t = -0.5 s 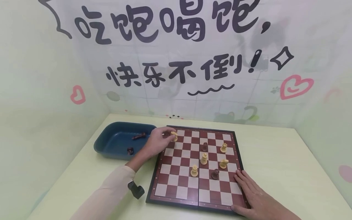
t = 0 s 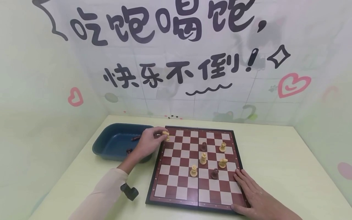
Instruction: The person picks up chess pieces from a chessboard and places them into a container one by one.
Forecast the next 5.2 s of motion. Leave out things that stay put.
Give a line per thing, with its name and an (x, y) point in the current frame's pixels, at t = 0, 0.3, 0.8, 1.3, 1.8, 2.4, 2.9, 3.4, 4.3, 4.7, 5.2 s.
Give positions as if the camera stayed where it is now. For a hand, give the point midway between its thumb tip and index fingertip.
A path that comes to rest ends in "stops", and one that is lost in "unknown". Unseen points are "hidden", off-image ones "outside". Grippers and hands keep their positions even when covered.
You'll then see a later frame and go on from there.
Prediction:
cream chess knight: (166, 136) (160, 136) (152, 136) (145, 137) (143, 137) (139, 153) stops
left hand: (163, 134) (156, 134) (149, 135) (141, 136) (140, 136) (144, 133) (151, 135) (157, 140) (170, 150) (179, 158) (188, 164)

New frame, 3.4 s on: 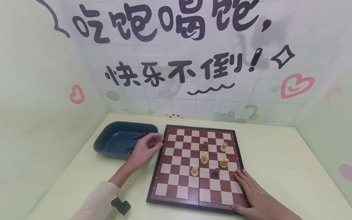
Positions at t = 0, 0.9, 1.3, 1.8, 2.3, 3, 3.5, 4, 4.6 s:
left hand: (158, 140) (171, 150) (180, 157) (189, 164) (192, 169) (192, 170) (193, 170) (192, 168) (189, 164)

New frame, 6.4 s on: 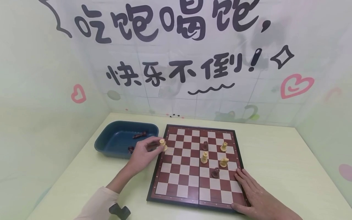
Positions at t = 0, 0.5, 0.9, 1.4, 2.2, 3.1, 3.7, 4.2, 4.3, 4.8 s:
cream chess rook: (163, 145) (151, 141) (148, 140) (144, 138) (144, 138) (146, 137) (148, 138) (148, 139) (148, 140) (150, 148)
left hand: (160, 144) (147, 140) (143, 139) (140, 137) (139, 137) (142, 135) (145, 138) stops
right hand: (227, 186) (227, 187) (227, 188) (227, 187) (226, 188) (225, 188) (226, 191) stops

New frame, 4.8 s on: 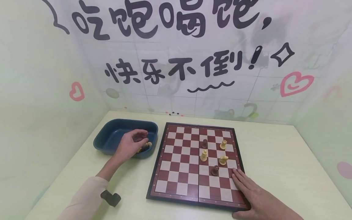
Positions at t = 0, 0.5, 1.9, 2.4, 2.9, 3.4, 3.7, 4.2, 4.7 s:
left hand: (143, 137) (145, 134) (165, 132) (176, 137) (184, 140) (190, 146) (194, 149) (200, 152) (203, 153)

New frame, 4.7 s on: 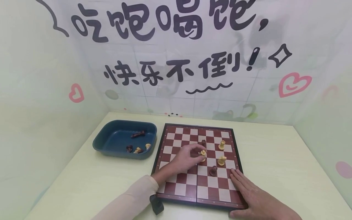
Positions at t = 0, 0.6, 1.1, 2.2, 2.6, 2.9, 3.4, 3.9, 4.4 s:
cream chess queen: (203, 156) (203, 156) (202, 157) (199, 152) (196, 150) (193, 148) (186, 143) (182, 139) (171, 133)
left hand: (201, 154) (201, 155) (200, 155) (197, 151) (194, 148) (191, 146) (184, 140) (179, 136) (169, 131)

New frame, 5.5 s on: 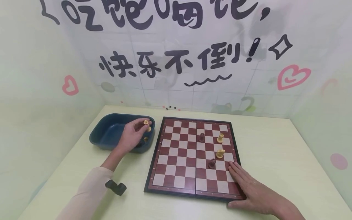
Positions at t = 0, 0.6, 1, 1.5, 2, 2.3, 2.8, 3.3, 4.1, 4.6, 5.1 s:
cream chess queen: (147, 125) (145, 130) (144, 133) (142, 137) stops
dark brown chess pawn: (202, 138) (202, 138) (202, 138) (202, 138) (202, 138) (202, 138) (202, 138) (201, 137) (202, 137) (201, 131) (192, 126)
left hand: (145, 123) (148, 121) (158, 120) (178, 130) (190, 131) (196, 132) (197, 133) (199, 136) (200, 137) (200, 131) (191, 127)

